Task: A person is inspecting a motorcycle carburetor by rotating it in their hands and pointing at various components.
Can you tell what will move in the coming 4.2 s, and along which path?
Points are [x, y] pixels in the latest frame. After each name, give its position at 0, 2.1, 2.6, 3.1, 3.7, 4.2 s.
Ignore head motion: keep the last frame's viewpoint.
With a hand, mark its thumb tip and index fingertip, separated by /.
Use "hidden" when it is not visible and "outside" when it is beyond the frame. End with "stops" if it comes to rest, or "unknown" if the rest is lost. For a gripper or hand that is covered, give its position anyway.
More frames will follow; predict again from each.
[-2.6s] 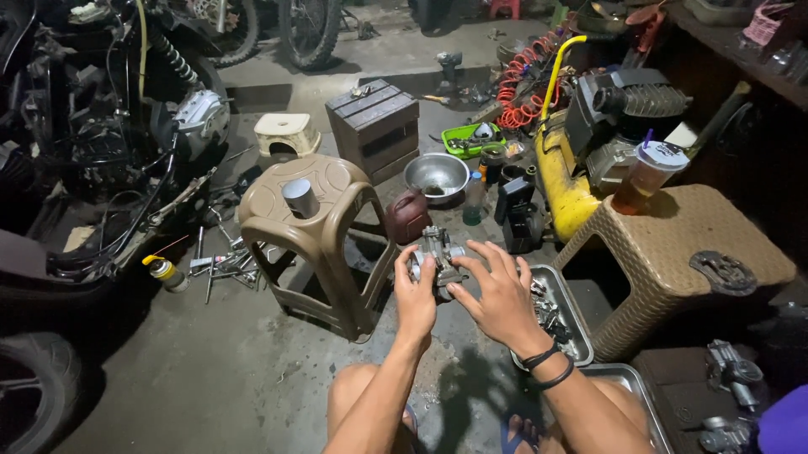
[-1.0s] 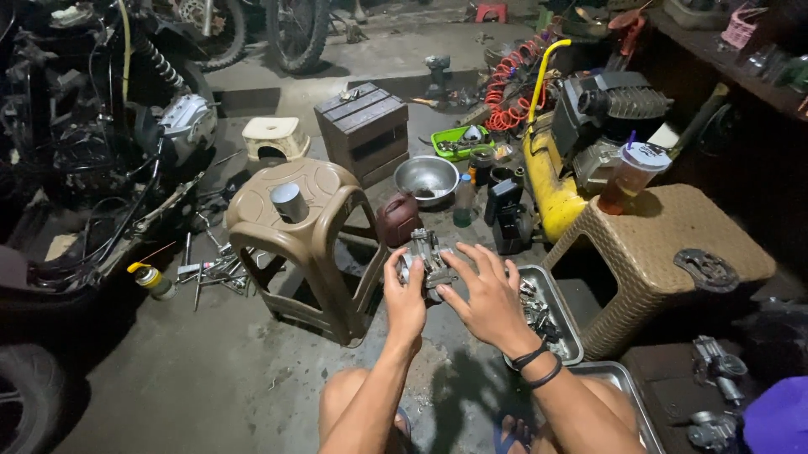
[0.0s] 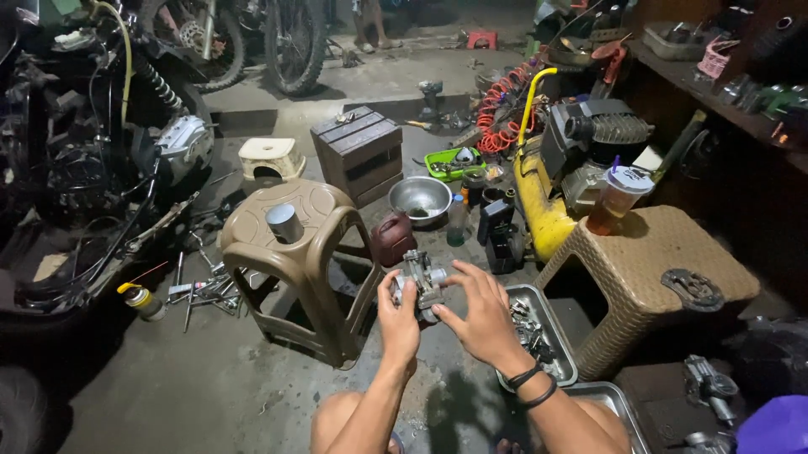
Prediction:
silver metal motorcycle carburetor: [420, 284] [494, 267] [496, 263] [496, 263] [457, 265] [426, 277]
left hand: [412, 281]/[398, 269] [615, 375]/[656, 345] unknown
right hand: [434, 305]/[441, 281] [501, 272]/[507, 252] [504, 261]/[519, 246] [504, 261]/[519, 245] [465, 275]/[480, 248] [444, 280]/[444, 268]

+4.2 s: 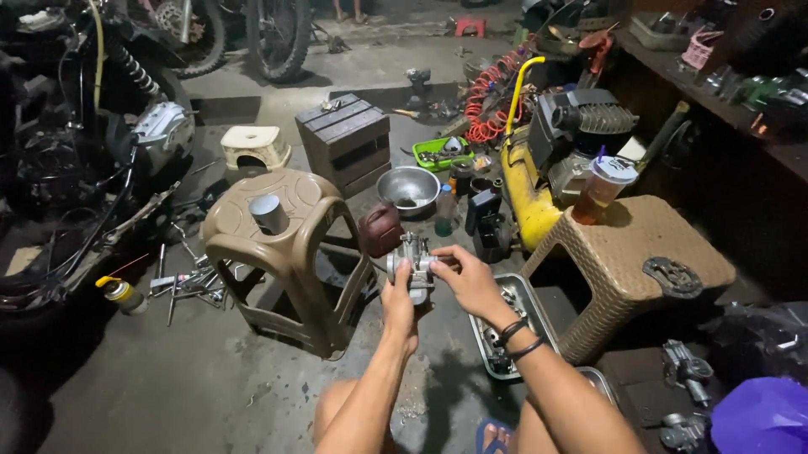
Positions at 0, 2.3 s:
silver metal motorcycle carburetor: [413, 265] [454, 257]
right hand: [431, 267]/[431, 255] [476, 245]/[467, 242]

